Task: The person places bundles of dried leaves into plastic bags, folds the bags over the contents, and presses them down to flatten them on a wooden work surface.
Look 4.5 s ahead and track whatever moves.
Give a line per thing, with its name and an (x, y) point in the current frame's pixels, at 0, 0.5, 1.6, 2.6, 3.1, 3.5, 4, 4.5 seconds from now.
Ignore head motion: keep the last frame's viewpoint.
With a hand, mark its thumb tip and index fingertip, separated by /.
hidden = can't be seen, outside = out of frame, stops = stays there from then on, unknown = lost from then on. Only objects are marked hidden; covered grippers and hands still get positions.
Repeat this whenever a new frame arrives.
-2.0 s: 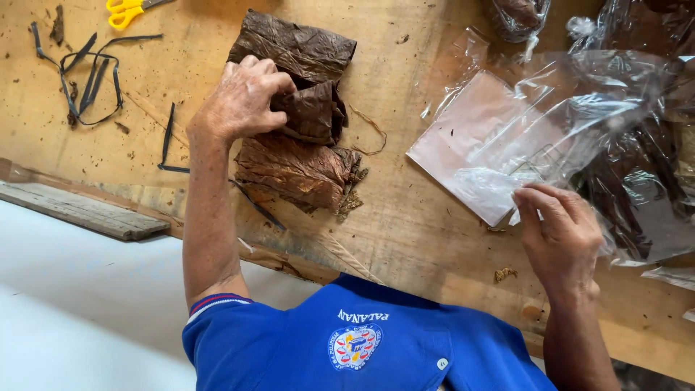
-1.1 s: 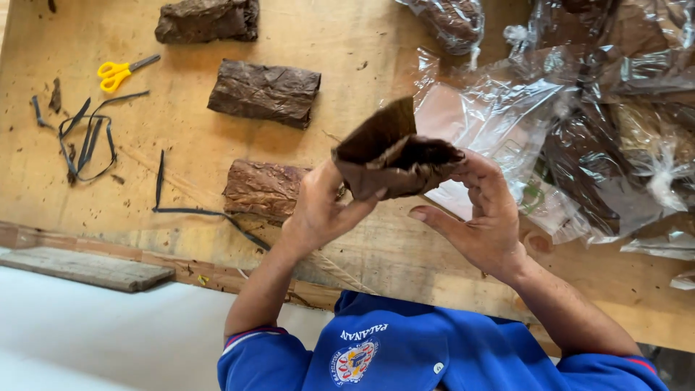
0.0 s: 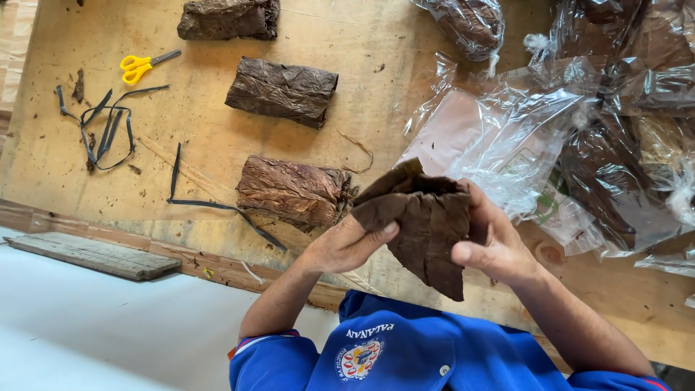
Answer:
dark brown dried leaf bundle: (421, 225) (421, 207) (440, 199) (454, 206) (353, 201) (328, 220) (358, 227) (417, 225)
left hand: (397, 227)/(416, 193) (394, 200)/(417, 179) (423, 247)/(419, 184) (429, 282)/(430, 203) (362, 265)/(351, 215) (333, 286)/(331, 262) (376, 296)/(372, 262) (403, 285)/(398, 232)
right hand: (439, 254)/(439, 206) (440, 186)/(453, 175) (450, 211)/(478, 173) (462, 207)/(490, 174) (430, 245)/(444, 202) (519, 214)/(526, 216) (490, 190)/(485, 184) (471, 197)/(457, 184)

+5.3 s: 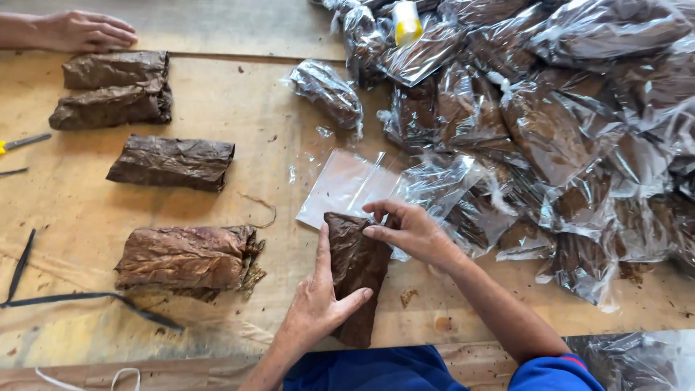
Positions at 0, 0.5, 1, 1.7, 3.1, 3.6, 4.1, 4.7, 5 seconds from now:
dark brown dried leaf bundle: (356, 274) (372, 295) (378, 310) (360, 283) (364, 282) (382, 255) (373, 239) (378, 242) (372, 240)
clear plastic bag: (434, 193) (431, 174) (434, 170) (375, 191) (381, 227) (385, 215) (393, 209) (401, 221) (386, 220)
left hand: (365, 290)/(319, 223) (367, 295)/(373, 246) (381, 295)/(384, 250) (358, 290)/(343, 242) (334, 272)/(327, 256) (343, 309)/(337, 266) (357, 290)/(357, 280) (357, 282)/(348, 265) (367, 294)/(354, 288)
right hand: (367, 231)/(362, 213) (360, 244)/(355, 237) (362, 259)/(352, 260) (368, 267)/(358, 266) (383, 308)/(401, 292) (400, 284)/(417, 280) (385, 296)/(391, 285) (371, 338)/(375, 319) (378, 300)/(385, 262)

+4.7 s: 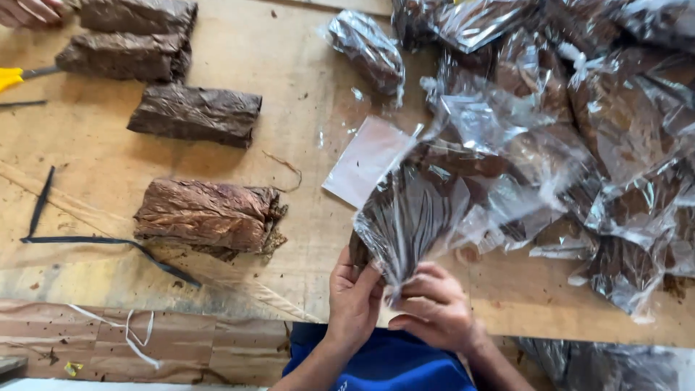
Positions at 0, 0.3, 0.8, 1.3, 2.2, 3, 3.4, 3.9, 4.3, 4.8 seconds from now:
dark brown dried leaf bundle: (407, 223) (402, 220) (390, 233) (376, 195) (473, 205) (407, 264) (388, 243) (387, 248) (397, 265) (468, 276)
clear plastic bag: (426, 201) (410, 195) (397, 217) (373, 225) (459, 209) (433, 242) (395, 218) (395, 225) (402, 237) (472, 263)
left hand: (379, 262)/(372, 243) (391, 277)/(377, 268) (385, 273)/(371, 243) (333, 250)/(336, 247) (327, 294)/(304, 239) (424, 222)/(423, 219) (385, 176)/(371, 141) (426, 266)/(424, 210) (407, 232)/(359, 147) (468, 243)/(457, 221)
right hand: (391, 323)/(397, 305) (404, 286)/(417, 247) (367, 325)/(358, 311) (363, 345)/(366, 334) (488, 216)/(458, 194) (457, 316)/(495, 199) (411, 201)/(421, 194) (428, 178)/(422, 181) (442, 201)/(435, 196) (500, 262)/(498, 236)

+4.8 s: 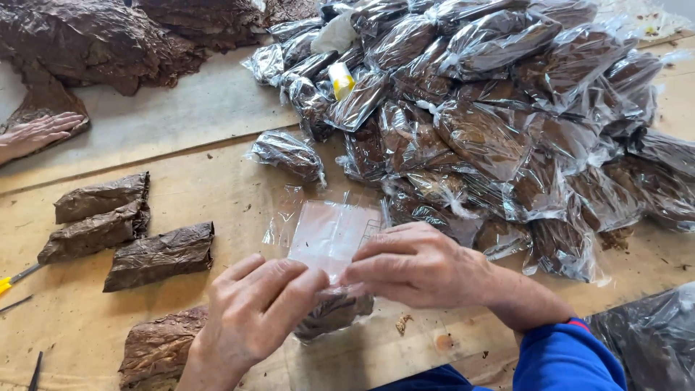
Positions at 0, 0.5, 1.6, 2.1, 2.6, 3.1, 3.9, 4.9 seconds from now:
dark brown dried leaf bundle: (335, 310) (307, 290) (331, 299) (343, 281) (316, 314) (323, 293) (329, 288) (343, 329)
clear plastic bag: (335, 299) (319, 273) (337, 272) (351, 278) (335, 285) (329, 276) (335, 274) (347, 313)
left hand: (328, 285)/(317, 273) (345, 220)/(315, 211) (335, 261)/(329, 245) (341, 269)/(342, 245) (347, 233)/(330, 218) (340, 284)/(335, 262) (382, 297)/(355, 245) (370, 234)/(374, 229)
right hand: (356, 290)/(339, 274) (349, 288)/(313, 254) (329, 252)/(331, 245) (344, 279)/(352, 268) (325, 277)/(336, 260) (331, 224)/(330, 230) (346, 223)/(347, 227) (351, 275)/(349, 272)

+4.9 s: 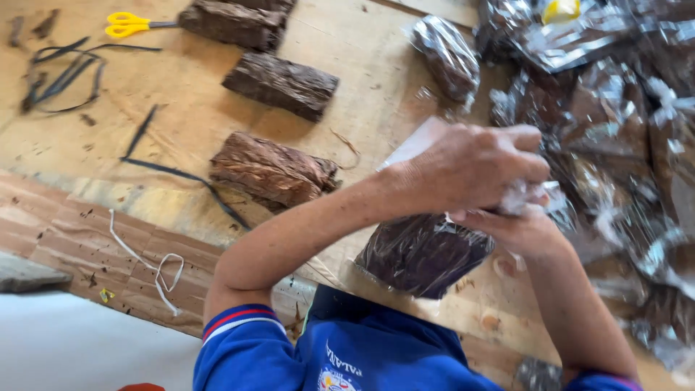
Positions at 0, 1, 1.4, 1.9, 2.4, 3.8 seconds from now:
dark brown dried leaf bundle: (424, 252) (448, 272) (399, 227) (399, 220) (401, 213) (405, 224)
clear plastic bag: (437, 241) (451, 266) (399, 222) (397, 212) (399, 204) (402, 216)
left hand: (528, 186)/(533, 184) (441, 182)/(505, 185) (385, 148)/(383, 144) (369, 147)/(367, 152) (361, 136)/(371, 128) (346, 129)/(415, 134)
right hand: (459, 210)/(455, 206) (448, 216)/(434, 208) (375, 218)/(405, 151) (369, 218)/(378, 175) (368, 218)/(377, 174) (373, 225)/(379, 179)

